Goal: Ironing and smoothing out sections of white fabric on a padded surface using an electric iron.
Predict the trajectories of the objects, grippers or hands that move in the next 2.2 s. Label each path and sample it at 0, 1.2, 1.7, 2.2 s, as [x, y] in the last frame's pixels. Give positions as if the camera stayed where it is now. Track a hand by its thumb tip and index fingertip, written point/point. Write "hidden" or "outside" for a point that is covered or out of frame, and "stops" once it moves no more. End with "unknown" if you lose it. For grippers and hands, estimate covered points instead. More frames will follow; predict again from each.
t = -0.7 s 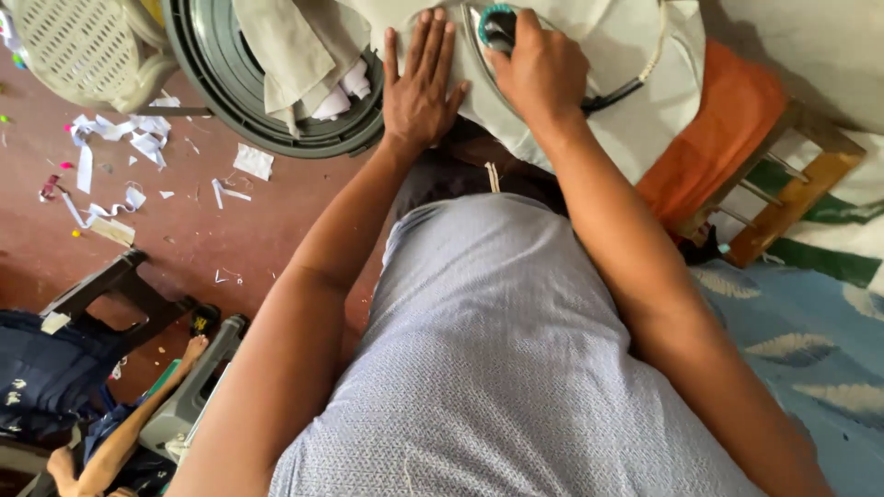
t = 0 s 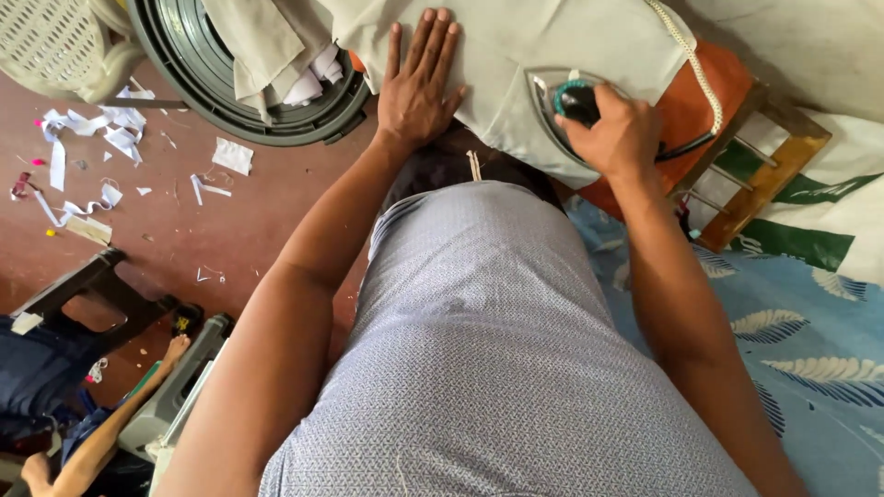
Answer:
electric iron with teal dial: [580, 113] [546, 76] [769, 198] [740, 180]
white fabric piece: [518, 62] [518, 62] [509, 71] [252, 200]
left hand: [470, 84]/[455, 23] [459, 68]/[438, 10] [341, 7]/[319, 10] [118, 272]/[124, 246]
right hand: [557, 113]/[591, 99] [522, 81]/[550, 65] [756, 175]/[788, 189] [746, 148]/[773, 149]

